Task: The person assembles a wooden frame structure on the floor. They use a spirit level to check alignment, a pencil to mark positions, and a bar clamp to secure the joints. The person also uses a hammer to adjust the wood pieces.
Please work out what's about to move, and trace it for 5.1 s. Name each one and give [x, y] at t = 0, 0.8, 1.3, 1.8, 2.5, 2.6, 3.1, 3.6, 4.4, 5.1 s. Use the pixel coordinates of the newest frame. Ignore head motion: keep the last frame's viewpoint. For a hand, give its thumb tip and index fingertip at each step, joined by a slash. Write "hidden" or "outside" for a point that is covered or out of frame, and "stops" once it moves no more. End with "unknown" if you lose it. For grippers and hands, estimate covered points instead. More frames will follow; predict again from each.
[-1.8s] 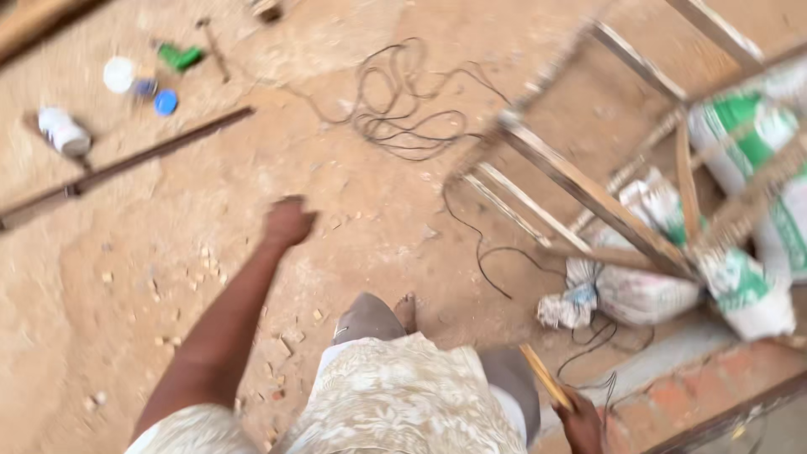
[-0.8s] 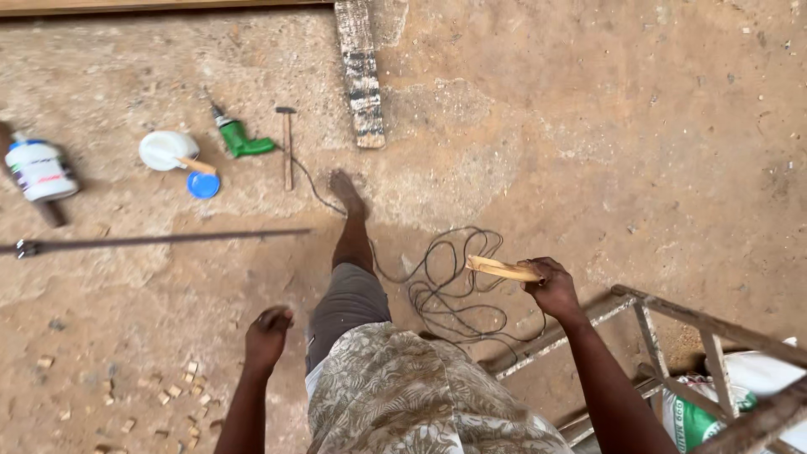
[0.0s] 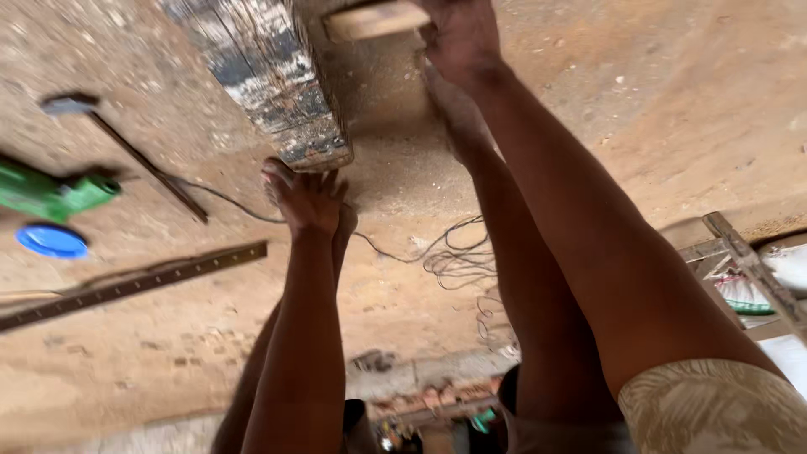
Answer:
small light wooden wedge: [381, 20] [354, 12] [353, 29] hidden hidden hidden hidden hidden hidden hidden
weathered paint-stained timber beam: [258, 69] [257, 49] [264, 58] [268, 69] [273, 66] [273, 65] [273, 75] [270, 72] [268, 73] [286, 75]
left hand: [265, 174]/[295, 159] [258, 139]/[267, 148] [261, 137]/[273, 139] [254, 139]/[263, 151] [258, 137]/[268, 142] [261, 138]/[269, 143] [269, 149]/[290, 134] [269, 146]/[269, 152] [266, 147]/[285, 134] [251, 135]/[259, 152]
right hand: [418, 25]/[414, 0] [391, 1]/outside [391, 16]/outside [342, 48]/[320, 11] [356, 44]/[324, 11] [355, 40]/[327, 10] [362, 34]/outside [349, 22]/outside [329, 16]/outside unknown

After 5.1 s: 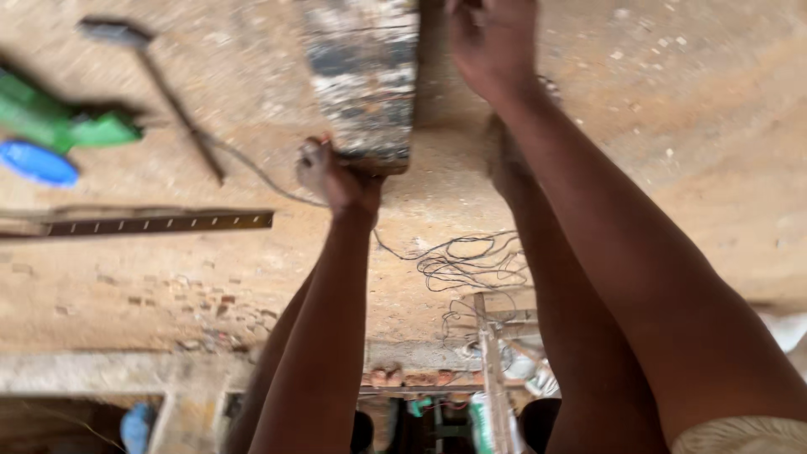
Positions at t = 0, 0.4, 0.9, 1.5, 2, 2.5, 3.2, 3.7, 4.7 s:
weathered paint-stained timber beam: [362, 76] [358, 45] outside outside outside outside stops
left hand: [319, 134]/[312, 145] [357, 115]/[309, 89] [366, 119]/[333, 88] [363, 115]/[329, 93] [351, 79]/[328, 65] [335, 184]/[299, 146] [95, 352]/[128, 326] unknown

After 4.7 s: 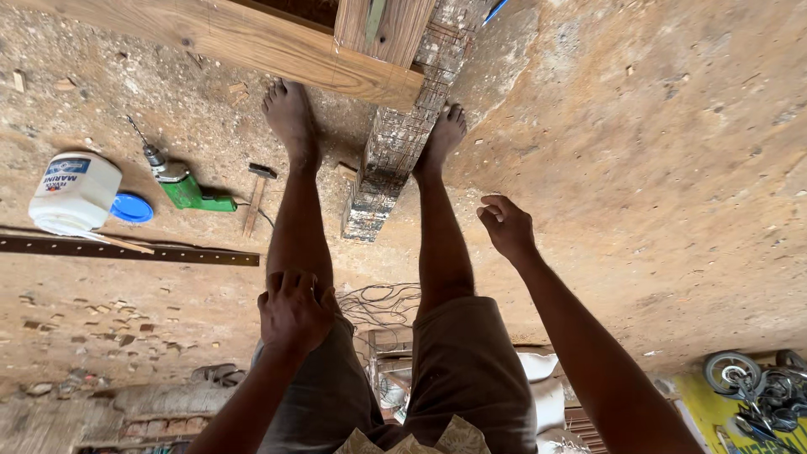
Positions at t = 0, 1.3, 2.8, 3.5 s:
left hand: [329, 293]/[313, 281] [332, 291]/[316, 279] [304, 300]/[291, 287] [367, 288]/[368, 286]
right hand: [479, 212]/[485, 201] outside/[539, 366] [466, 361]/[437, 316] [401, 236]/[403, 218]

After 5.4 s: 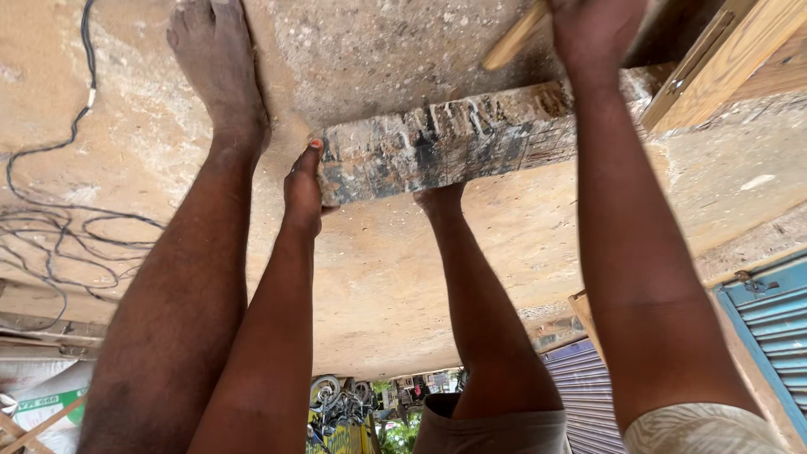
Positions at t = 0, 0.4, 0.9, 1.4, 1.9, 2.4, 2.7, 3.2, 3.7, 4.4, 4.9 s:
small light wooden wedge: [517, 37] [476, 84] [468, 79] [460, 75] [460, 75] [460, 75] [460, 75] [460, 75] hidden hidden hidden
weathered paint-stained timber beam: [485, 134] [484, 144] [482, 131] [473, 129] [578, 113] [589, 118] [601, 114] [520, 118] [486, 132] [482, 127] [641, 133]
left hand: [315, 141]/[321, 148] [314, 145]/[321, 151] [314, 131]/[320, 139] [309, 133]/[314, 144] [370, 122]/[331, 106] [368, 153]/[331, 142] [350, 156]/[311, 140] [292, 141]/[291, 142] [319, 138]/[328, 142] [315, 136]/[326, 141] [425, 162]/[397, 116]
right hand: outside [481, 51]/[505, 36] [443, 78]/[472, 57] [486, 92]/[505, 97] [419, 346]/[423, 324] [438, 303]/[435, 285] [446, 292]/[444, 275] [508, 161]/[506, 165] [463, 68]/[468, 61] [499, 56]/[490, 55] [488, 195]/[502, 169]

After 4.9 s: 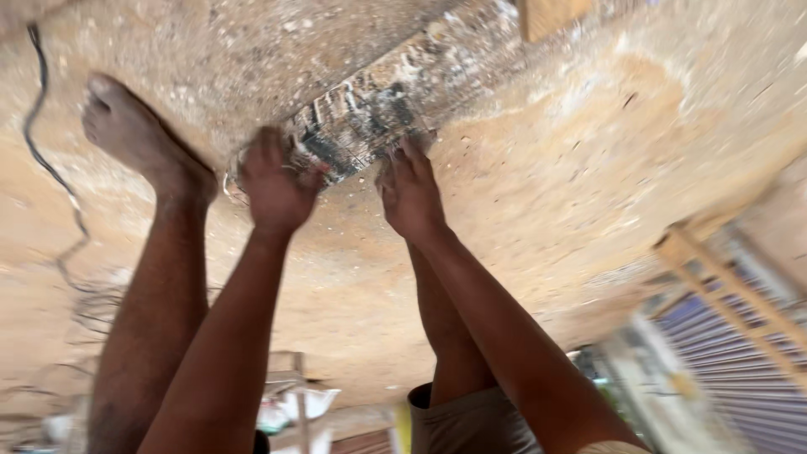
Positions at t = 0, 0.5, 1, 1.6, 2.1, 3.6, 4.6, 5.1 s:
blue and white pen: [657, 3] [657, 3] [657, 3] [657, 3] [657, 3] [657, 3] [617, 175] outside
left hand: [319, 165]/[276, 132] [340, 149]/[295, 107] [327, 180]/[285, 145] [420, 331]/[382, 244] [483, 346]/[438, 223] [476, 318]/[430, 240] outside unknown
right hand: [388, 176]/[392, 145] [389, 174]/[395, 129] [446, 209]/[460, 185] [475, 343]/[471, 315] [418, 334]/[412, 312] [499, 200]/[498, 191] [551, 182]/[542, 183] outside

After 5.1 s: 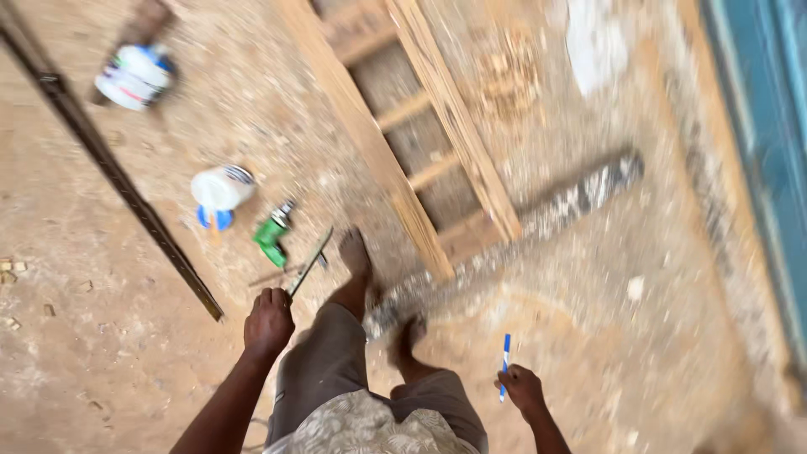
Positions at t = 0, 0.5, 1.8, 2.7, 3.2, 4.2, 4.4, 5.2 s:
slim greenish metal spirit level: [309, 265] [152, 67] hidden outside hidden hidden outside outside
blue and white pen: [504, 367] [438, 222] outside outside outside outside outside hidden
left hand: [288, 300]/[285, 298] [147, 138]/[142, 130] outside outside unknown
right hand: [495, 367]/[500, 380] [444, 238]/[458, 244] outside outside outside outside outside unknown

